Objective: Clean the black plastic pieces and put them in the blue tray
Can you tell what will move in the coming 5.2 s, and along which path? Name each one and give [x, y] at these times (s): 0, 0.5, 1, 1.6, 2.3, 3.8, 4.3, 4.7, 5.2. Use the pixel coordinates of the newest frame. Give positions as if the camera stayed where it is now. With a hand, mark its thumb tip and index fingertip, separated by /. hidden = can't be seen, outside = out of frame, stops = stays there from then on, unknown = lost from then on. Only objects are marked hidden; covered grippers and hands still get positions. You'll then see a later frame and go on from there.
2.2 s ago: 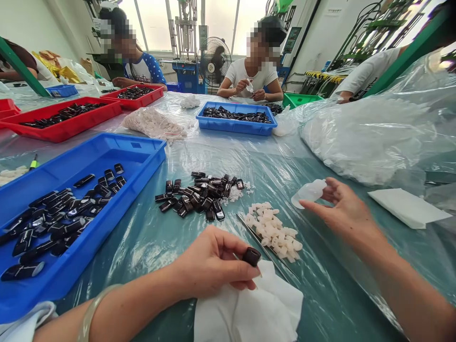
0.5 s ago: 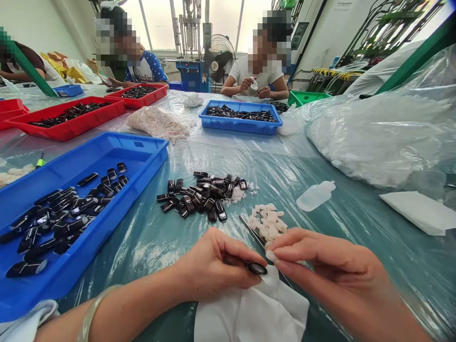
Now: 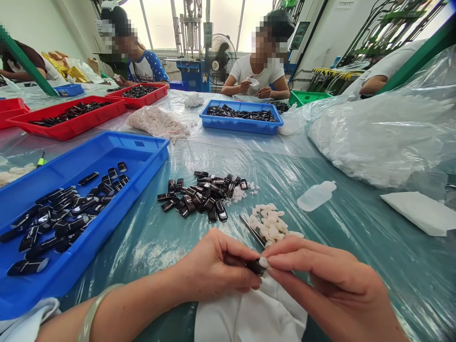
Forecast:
black plastic shell: [255, 267] [253, 266] [252, 265] [252, 261] [248, 244] [248, 258] [250, 265] stops
small white plastic cap: [264, 262] [260, 259] [258, 258] [256, 254] hidden [255, 255] [258, 265] [258, 265] [255, 262]
left hand: [266, 288]/[278, 276] [262, 281]/[273, 287] [261, 279]/[262, 294] [258, 273]/[266, 283] [258, 260]/[261, 264] [248, 272]/[265, 270] [246, 278]/[256, 287] [246, 280]/[257, 291] [245, 276]/[261, 287]
right hand: [272, 270]/[267, 274] [273, 267]/[262, 272] [271, 265]/[260, 277] [264, 260]/[258, 273] [276, 211]/[269, 214] [259, 246]/[265, 258] [261, 263]/[270, 275] [259, 266]/[262, 269] [255, 257]/[254, 259]

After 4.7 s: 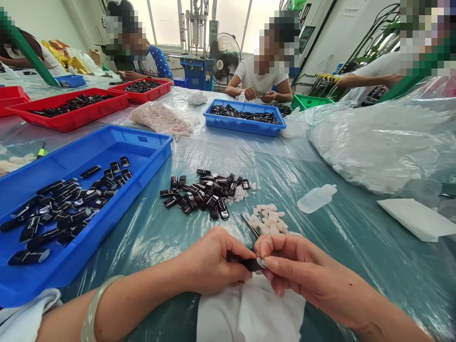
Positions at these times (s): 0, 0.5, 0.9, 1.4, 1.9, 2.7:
black plastic shell: [252, 264] [251, 262] [250, 264] [250, 262] [255, 266] [258, 255]
small white plastic cap: [261, 262] [258, 259] [258, 261] [258, 259] [261, 259] [260, 239]
left hand: [248, 276]/[258, 288] [247, 272]/[262, 284] [249, 273]/[261, 286] [249, 274]/[262, 288] [257, 283]/[268, 286] [249, 219]/[278, 267]
right hand: [262, 263]/[264, 266] [259, 255]/[257, 256] [259, 256]/[257, 257] [258, 258]/[259, 255] [259, 249]/[260, 253] [272, 228]/[265, 240]

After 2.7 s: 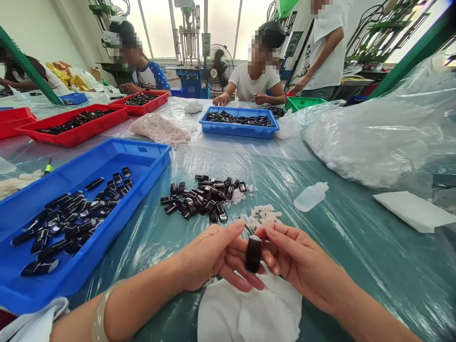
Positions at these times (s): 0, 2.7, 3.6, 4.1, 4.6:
black plastic shell: hidden [228, 232] [244, 251] [243, 238] [244, 236]
left hand: [244, 220]/[274, 264] [226, 226]/[228, 232] [255, 226]/[248, 242] [256, 234]/[254, 241] [260, 248]/[256, 243]
right hand: [265, 227]/[260, 239] [246, 253]/[238, 239] [239, 269]/[238, 273] [275, 227]/[276, 219] unknown

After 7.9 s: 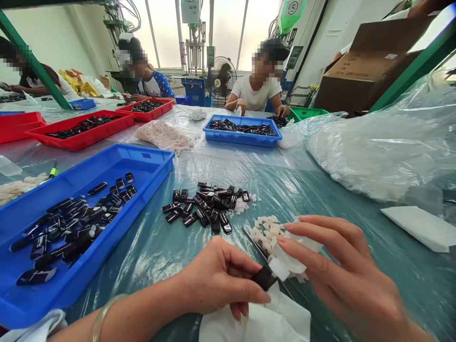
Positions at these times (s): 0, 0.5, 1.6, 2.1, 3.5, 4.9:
small translucent squeeze bottle: [294, 256] [296, 256] [291, 254] [313, 206] [310, 210] [310, 210]
black plastic shell: [264, 278] [264, 280] [264, 282] [262, 277] [256, 271] [255, 270]
small white plastic cap: hidden hidden hidden hidden [273, 260] [261, 264]
left hand: [272, 300]/[272, 297] [272, 300]/[272, 298] [275, 304]/[268, 308] [273, 298]/[273, 292] [265, 287]/[269, 279] [263, 282]/[266, 292]
right hand: [303, 244]/[280, 244] [302, 249]/[282, 249] [299, 247]/[278, 246] [301, 212]/[304, 205] [277, 260]/[277, 268] [271, 269]/[260, 279]

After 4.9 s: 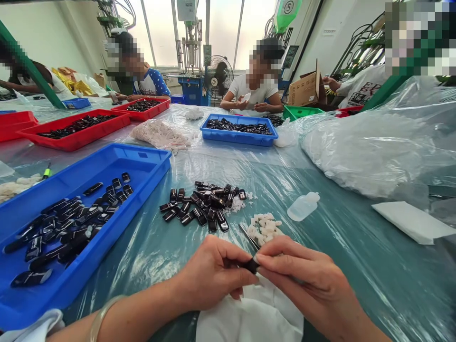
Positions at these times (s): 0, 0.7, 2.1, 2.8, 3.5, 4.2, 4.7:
black plastic shell: [251, 266] [250, 258] [254, 262] [252, 261] [252, 260] [252, 260] [247, 252]
small white plastic cap: [256, 259] [253, 251] [258, 255] [255, 255] [255, 253] [255, 253] [249, 237]
left hand: [258, 277]/[261, 286] [261, 269]/[260, 276] [264, 276]/[266, 281] [258, 274]/[267, 278] [258, 271]/[263, 282] [260, 269]/[262, 279] [245, 227]/[257, 258]
right hand: [266, 264]/[255, 274] [263, 261]/[247, 264] [261, 245]/[262, 255] [264, 261]/[254, 261] [259, 258]/[253, 261] [260, 257]/[253, 260] [270, 239]/[258, 234]

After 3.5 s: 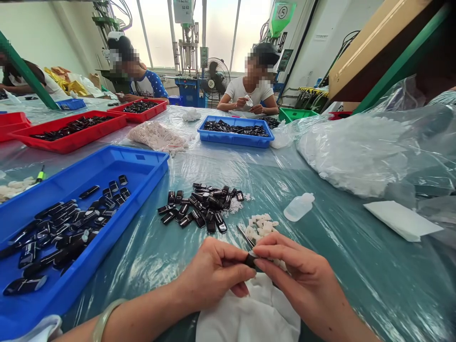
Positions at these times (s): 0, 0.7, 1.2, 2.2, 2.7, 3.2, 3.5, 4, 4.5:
small white plastic cap: [253, 254] [253, 254] [247, 238] hidden hidden hidden hidden hidden hidden
left hand: [257, 271]/[261, 282] [259, 269]/[260, 280] [243, 229]/[255, 259] [82, 226]/[92, 222] [121, 224]/[125, 215] [219, 222]/[223, 231] [219, 224]/[223, 231] [241, 248]/[243, 252] [261, 246]/[251, 245]
right hand: [257, 258]/[251, 261] [259, 258]/[251, 261] [268, 240]/[256, 235] [258, 249]/[252, 240] [263, 245]/[254, 241] [265, 242]/[255, 242] [264, 242]/[254, 241] [261, 254]/[248, 248] [253, 265]/[246, 260]

